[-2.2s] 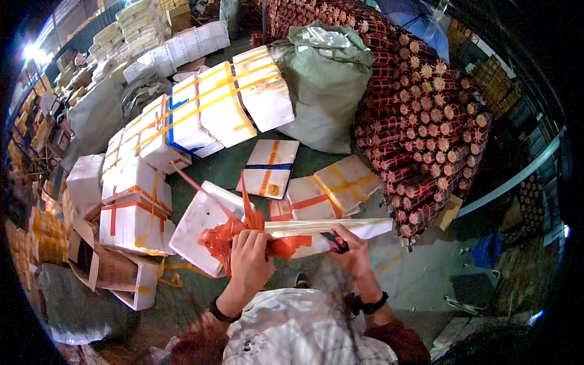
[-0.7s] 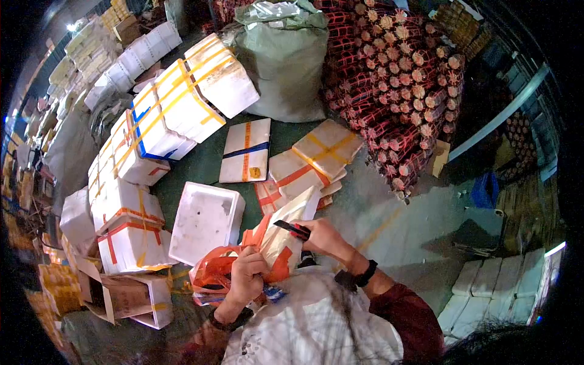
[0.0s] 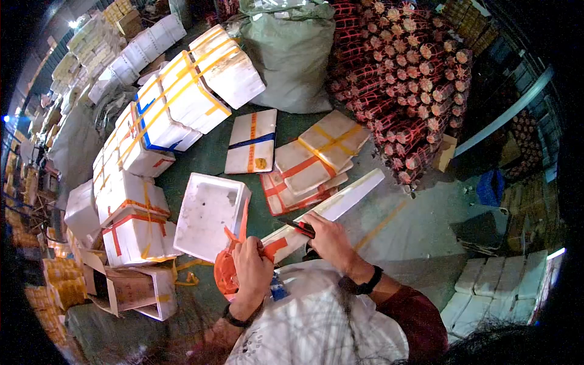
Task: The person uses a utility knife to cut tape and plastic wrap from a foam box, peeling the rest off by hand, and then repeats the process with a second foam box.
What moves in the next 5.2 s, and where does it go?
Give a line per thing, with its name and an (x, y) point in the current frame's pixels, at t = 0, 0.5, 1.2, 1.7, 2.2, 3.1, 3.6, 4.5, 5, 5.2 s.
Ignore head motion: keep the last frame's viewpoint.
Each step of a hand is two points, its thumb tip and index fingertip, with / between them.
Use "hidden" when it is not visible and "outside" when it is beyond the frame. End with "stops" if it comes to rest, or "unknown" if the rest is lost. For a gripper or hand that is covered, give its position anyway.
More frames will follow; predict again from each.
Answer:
red and black utility knife: (298, 227) (296, 230) (299, 229) (302, 227) (310, 222) (319, 221) (296, 231) (332, 200) (278, 196) (275, 200)
white foam lid: (324, 213) (312, 224) (313, 232) (316, 234) (308, 231) (285, 227) (281, 235) (277, 228) (282, 247) (291, 252)
bundle of red and blue tape: (233, 267) (231, 258) (232, 243) (229, 237) (233, 246) (210, 241) (207, 233) (202, 245) (213, 242) (212, 244)
left hand: (260, 254)/(259, 249) (266, 250)/(266, 251) (246, 250)/(248, 233) (252, 244)/(251, 225) (251, 251)/(248, 254) (253, 232)/(251, 211) (262, 232)/(262, 216) (238, 238)/(235, 217) (269, 252)/(261, 224) (267, 255)/(275, 229)
right hand: (311, 236)/(307, 221) (309, 239)/(305, 225) (307, 244)/(309, 223) (309, 240)/(312, 221) (309, 239)/(313, 216) (304, 235)/(308, 213) (294, 237)/(293, 225) (313, 198)/(316, 198) (259, 212)/(272, 216) (257, 215)/(267, 216)

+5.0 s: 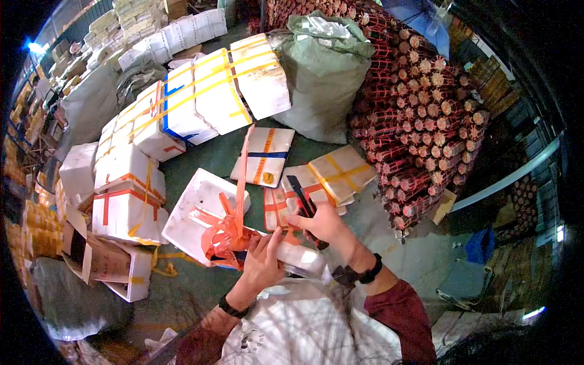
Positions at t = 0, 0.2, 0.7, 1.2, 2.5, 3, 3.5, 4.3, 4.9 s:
red and black utility knife: (306, 208) (301, 211) (296, 218) (292, 218) (367, 226) (428, 226) (410, 240) (290, 324) outside
white foam lid: (297, 255) (305, 261) (308, 266) (307, 267) (295, 242) (343, 218) (346, 196) (234, 299) outside
bundle of red and blue tape: (228, 237) (227, 239) (234, 238) (234, 235) (198, 233) (150, 249) (214, 264) outside outside
left hand: (278, 259)/(281, 231) (277, 261)/(294, 238) (282, 264)/(298, 247) (282, 263)/(289, 247) (218, 236)/(222, 219) (149, 236)/(148, 236) (206, 243)/(209, 242) outside outside
right hand: (286, 218)/(295, 226) (282, 221)/(289, 224) (280, 234)/(289, 233) (278, 235)/(290, 228) (349, 239)/(350, 215) (424, 220)/(426, 208) (421, 231)/(419, 232) (292, 328)/(276, 338) outside

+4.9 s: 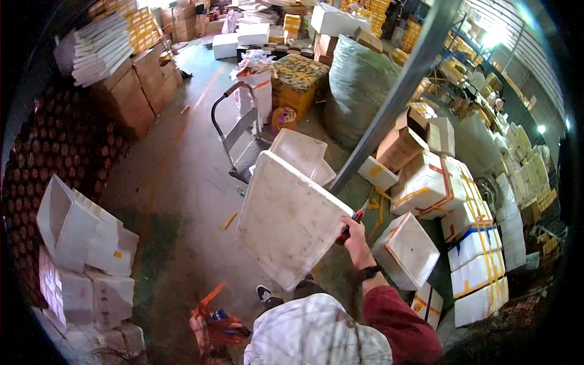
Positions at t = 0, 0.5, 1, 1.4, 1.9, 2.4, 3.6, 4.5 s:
red and black utility knife: (351, 225) (327, 158) (313, 139) (256, 117) (181, 86) (164, 87) (220, 40) (223, 43)
white foam lid: (290, 219) (280, 173) (286, 167) stops
bundle of red and blue tape: (219, 324) (207, 298) (198, 251) (226, 154) (190, 123) (170, 115) (227, 54) (249, 48)
left hand: (200, 316)/(201, 315) (197, 275)/(199, 274) (185, 218)/(187, 218) (207, 127)/(210, 126) (177, 106)/(176, 107) (157, 94)/(158, 93) (221, 35)/(223, 35) (242, 29)/(244, 29)
right hand: (342, 218)/(347, 213) (321, 149)/(326, 149) (308, 138)/(310, 138) (247, 122)/(249, 120) (175, 94)/(180, 80) (162, 90)/(163, 88) (221, 37)/(224, 41) (226, 41)/(227, 44)

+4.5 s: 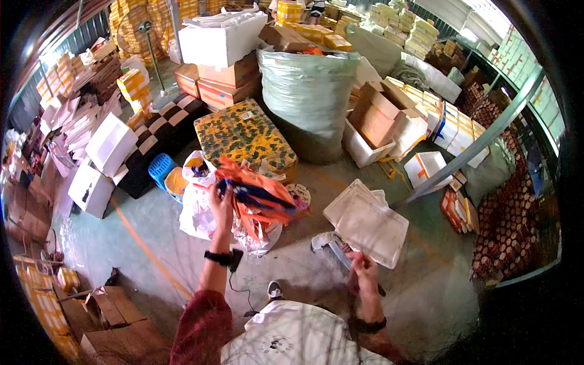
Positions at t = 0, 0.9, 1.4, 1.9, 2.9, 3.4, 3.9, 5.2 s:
red and black utility knife: (358, 267) (382, 318) (386, 336) (399, 355) (469, 280) (484, 254) (477, 234) (481, 170)
open white foam box: (427, 171) (427, 171) (427, 171) (427, 171) (427, 171) (427, 171) (427, 171) (470, 156)
orange printed tape strip: (421, 169) (421, 169) (421, 169) (421, 169) (421, 169) (421, 169) hidden (469, 160)
left hand: (232, 188)/(228, 183) (248, 186)/(247, 185) (290, 286)/(287, 287) (382, 323)/(379, 320) (467, 253)/(464, 253) (474, 215)/(472, 216) (449, 188)/(450, 189) (482, 161)/(482, 161)
right hand: (352, 260)/(349, 257) (387, 302)/(380, 307) (388, 329)/(386, 331) (401, 354)/(399, 350) (444, 317)/(442, 320) (483, 253)/(482, 255) (476, 233)/(476, 234) (480, 170)/(480, 170)

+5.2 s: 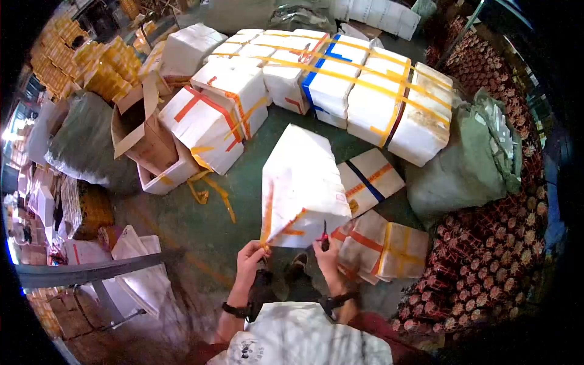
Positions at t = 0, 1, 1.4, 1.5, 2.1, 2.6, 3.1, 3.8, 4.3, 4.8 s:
red and black utility knife: (325, 240) (336, 245) (295, 221) (301, 230) (300, 256) (268, 286) (261, 305) (269, 321) (263, 322) (268, 324)
open white foam box: (301, 187) (302, 204) (313, 213) (307, 220) (284, 224) (261, 235) (264, 242) (268, 250) (274, 253) (266, 247)
orange printed tape strip: (267, 214) (292, 254) (279, 282) (272, 292) (212, 270) (187, 219) (194, 224) (205, 234) (210, 235) (208, 231)
left hand: (263, 249)/(265, 246) (296, 233)/(289, 236) (305, 261)/(291, 260) (302, 269)/(288, 267) (251, 316)/(237, 294) (199, 289)/(187, 281) (188, 288)/(181, 282) (185, 314)/(180, 308) (185, 315)/(182, 308) (151, 269)/(156, 272)
right hand: (313, 243)/(318, 240) (325, 244)/(327, 242) (292, 232)/(298, 225) (294, 242)/(306, 239) (287, 275)/(298, 264) (250, 289)/(261, 286) (244, 306)/(255, 303) (250, 324)/(260, 321) (246, 327)/(256, 324) (252, 330)/(260, 327)

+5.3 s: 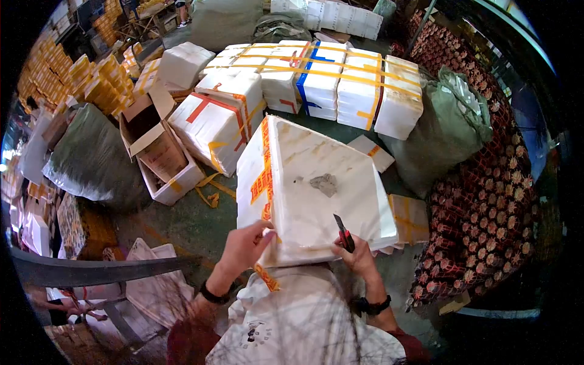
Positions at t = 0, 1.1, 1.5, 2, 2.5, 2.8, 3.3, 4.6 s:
red and black utility knife: (345, 237) (348, 244) (349, 246) (353, 250) (349, 253) (350, 253) (357, 255) (282, 189)
open white foam box: (313, 193) (308, 195) (315, 195) (317, 196) (318, 199) (313, 199) (297, 201) (219, 205)
orange printed tape strip: (265, 184) (259, 192) (268, 186) (271, 184) (265, 187) (252, 179) (203, 156) (217, 250)
left hand: (269, 232)/(267, 226) (259, 208)/(245, 217) (258, 192)/(254, 196) (281, 200)/(270, 205) (262, 200)/(255, 202) (240, 179)/(235, 177) (183, 156)/(184, 158) (215, 252)/(209, 246)
right hand: (335, 249)/(338, 244) (336, 255)/(339, 250) (337, 257)/(342, 252) (341, 259)/(344, 254) (338, 261)/(342, 256) (339, 262)/(343, 256) (345, 264)/(349, 258) (264, 191)/(275, 189)

